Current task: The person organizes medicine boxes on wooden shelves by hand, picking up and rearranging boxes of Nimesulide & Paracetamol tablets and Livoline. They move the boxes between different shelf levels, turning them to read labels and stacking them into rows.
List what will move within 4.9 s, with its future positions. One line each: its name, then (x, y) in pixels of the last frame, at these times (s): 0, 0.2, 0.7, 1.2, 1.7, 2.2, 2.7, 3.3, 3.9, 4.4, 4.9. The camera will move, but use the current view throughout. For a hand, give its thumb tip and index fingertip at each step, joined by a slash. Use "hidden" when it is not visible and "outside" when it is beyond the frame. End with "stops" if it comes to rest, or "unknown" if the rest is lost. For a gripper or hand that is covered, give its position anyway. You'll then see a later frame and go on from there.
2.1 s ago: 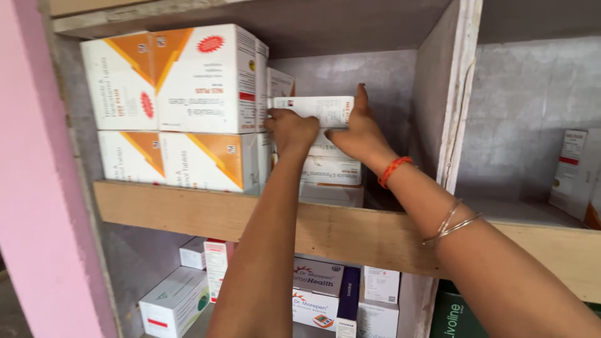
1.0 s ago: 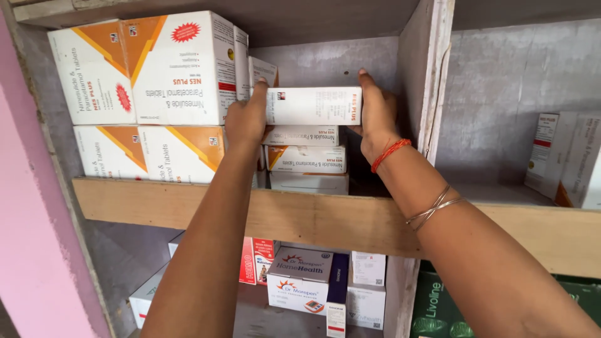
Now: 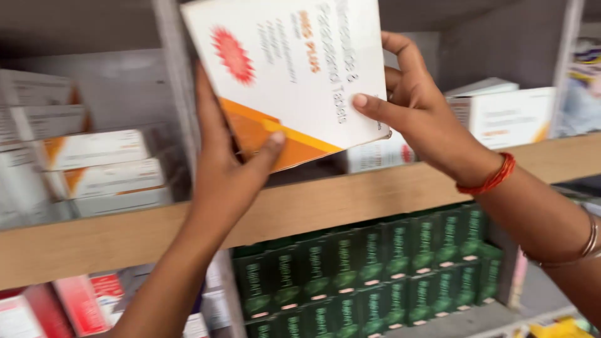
white and orange NES PLUS tablet box: (293, 77) (393, 90) (411, 125) (409, 126) (304, 146) stops
white and orange NES PLUS tablet box: (94, 148) (94, 148) (94, 148) (94, 148) (94, 148) (104, 145) (115, 143) (131, 144) (139, 141) (65, 109) (375, 81)
left hand: (276, 135)/(206, 63) (368, 133)/(320, 74) (382, 146)/(352, 118) (373, 153)/(353, 108) (278, 155)/(279, 145) (104, 158)/(50, 142) (75, 132)/(67, 143) (51, 123)/(71, 141) (59, 131)/(87, 141) outside/(8, 118) (349, 123)/(310, 79)
right hand: (362, 102)/(369, 46) (427, 96)/(433, 77) (437, 137)/(440, 91) (424, 129)/(425, 123) (315, 133)/(313, 128) (128, 150)/(132, 114) (123, 144)/(138, 132) (146, 115)/(167, 119) (155, 114)/(158, 124) (131, 118)/(142, 61) (432, 86)/(452, 25)

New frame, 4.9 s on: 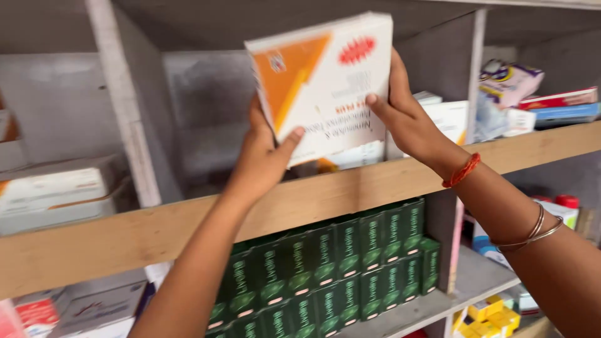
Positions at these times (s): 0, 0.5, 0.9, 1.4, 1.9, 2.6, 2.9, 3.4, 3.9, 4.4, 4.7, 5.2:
white and orange NES PLUS tablet box: (324, 89) (361, 129) (356, 129) (374, 134) stops
white and orange NES PLUS tablet box: (56, 188) (56, 188) (56, 188) (56, 188) (63, 185) (96, 180) (92, 184) (82, 185) outside (165, 102) (272, 94) (249, 109)
left hand: (299, 128)/(261, 88) (348, 156)/(323, 125) (342, 147)/(312, 129) (165, 172)/(158, 159) (26, 185)/(18, 173) (21, 150)/(31, 168) (35, 163)/(46, 186) (26, 177)/(40, 186) outside (140, 155)/(67, 96) (248, 135)/(199, 76) (236, 139)/(207, 107)
right hand: (368, 96)/(381, 43) (398, 134)/(414, 78) (384, 132)/(388, 98) (281, 166)/(267, 150) (72, 173)/(72, 142) (101, 155)/(137, 130) (97, 150)/(140, 143) (108, 159)/(123, 167) (18, 148)/(29, 94) (245, 138)/(256, 67) (303, 123)/(328, 55) (272, 114)/(271, 63)

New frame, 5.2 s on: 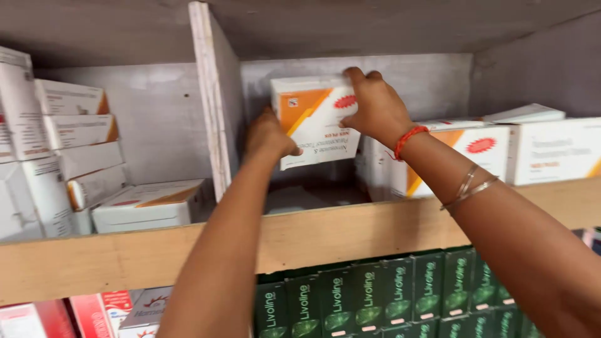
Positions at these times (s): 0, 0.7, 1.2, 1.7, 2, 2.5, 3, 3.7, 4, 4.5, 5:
white and orange NES PLUS tablet box: (318, 122) (333, 162) (330, 160) (334, 167) (322, 166) stops
white and orange NES PLUS tablet box: (150, 207) (150, 207) (150, 207) (150, 207) (150, 207) (158, 206) (175, 203) (158, 196) (161, 188) (36, 134) (269, 100)
left hand: (300, 153)/(273, 118) (304, 171)/(288, 135) (300, 176)/(288, 135) (332, 175)/(337, 139) (128, 173)/(146, 164) (147, 199)/(134, 209) (139, 190)/(135, 203) (113, 181)/(119, 196) (110, 172)/(122, 184) outside (222, 166)/(151, 89)
right hand: (342, 128)/(347, 72) (351, 149)/(342, 120) (336, 159)/(330, 132) (329, 139)/(330, 121) (291, 133)/(318, 127) (160, 196)/(165, 187) (188, 196)/(201, 193) (169, 168)/(195, 176) (167, 163)/(192, 165) (94, 157)/(154, 160) (308, 157)/(342, 88)

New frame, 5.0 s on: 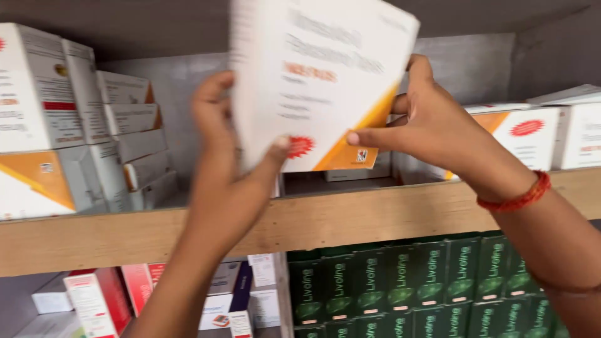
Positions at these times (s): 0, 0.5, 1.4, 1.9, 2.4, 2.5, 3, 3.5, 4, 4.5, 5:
white and orange NES PLUS tablet box: (319, 84) (365, 104) (359, 157) (358, 153) (357, 153) (356, 153) (345, 158) stops
white and orange NES PLUS tablet box: (23, 89) (23, 89) (23, 89) (23, 89) (23, 89) (23, 89) (23, 89) (32, 98) (40, 92) (23, 82) (336, 64)
left hand: (285, 142)/(231, 73) (345, 140)/(317, 108) (333, 161)/(326, 119) (334, 160)/(325, 118) (331, 154)/(327, 118) (327, 152)/(329, 121) (139, 126)/(127, 107) outside (7, 125)/outside outside (292, 60)/(254, 37)
right hand: (355, 136)/(386, 72) (398, 116)/(428, 31) (375, 157)/(370, 116) (373, 149)/(372, 114) (374, 152)/(370, 116) (369, 155)/(369, 113) (272, 169)/(296, 156) (63, 119)/(81, 99) (60, 136)/(86, 108) (76, 123)/(94, 63) (379, 66)/(387, 49)

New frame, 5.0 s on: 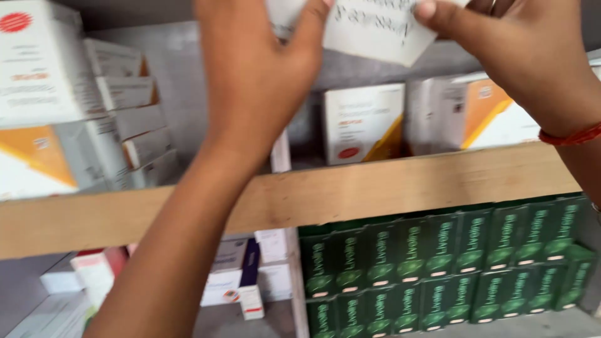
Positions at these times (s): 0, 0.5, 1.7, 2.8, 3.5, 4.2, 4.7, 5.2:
white and orange NES PLUS tablet box: (366, 19) (383, 75) (371, 125) (369, 125) (369, 125) (369, 125) (369, 125) hidden
white and orange NES PLUS tablet box: (39, 161) hidden hidden (31, 163) (25, 150) (279, 48) (395, 53) (400, 113)
left hand: (326, 9)/outside (362, 100)/(329, 60) (347, 136)/(319, 100) outside outside (149, 30)/(139, 60) (370, 49)/(311, 5) (374, 108)/(345, 64)
right hand: (425, 16)/outside (424, 91)/(456, 14) (420, 109)/(413, 74) (111, 140)/(127, 114) (64, 143)/(76, 94) (421, 6)/(435, 46) (478, 24)/outside (445, 98)/(436, 54)

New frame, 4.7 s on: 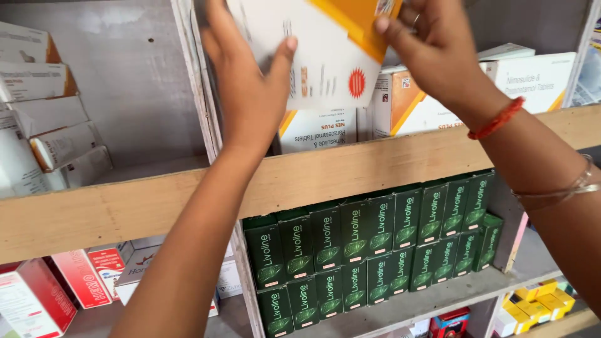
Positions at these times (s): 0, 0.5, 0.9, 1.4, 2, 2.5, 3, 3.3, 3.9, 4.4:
white and orange NES PLUS tablet box: (315, 49) (331, 105) (327, 111) (330, 114) (328, 112) (304, 115) stops
left hand: (291, 44)/outside (306, 101)/(274, 57) (299, 113)/(268, 72) (299, 130)/(274, 70) (201, 326)/(188, 280) outside outside outside outside outside
right hand: (381, 25)/outside (369, 91)/(359, 49) (364, 106)/(356, 67) (340, 119)/(337, 98) (340, 132)/(333, 113) (306, 149)/(294, 135) outside outside outside outside

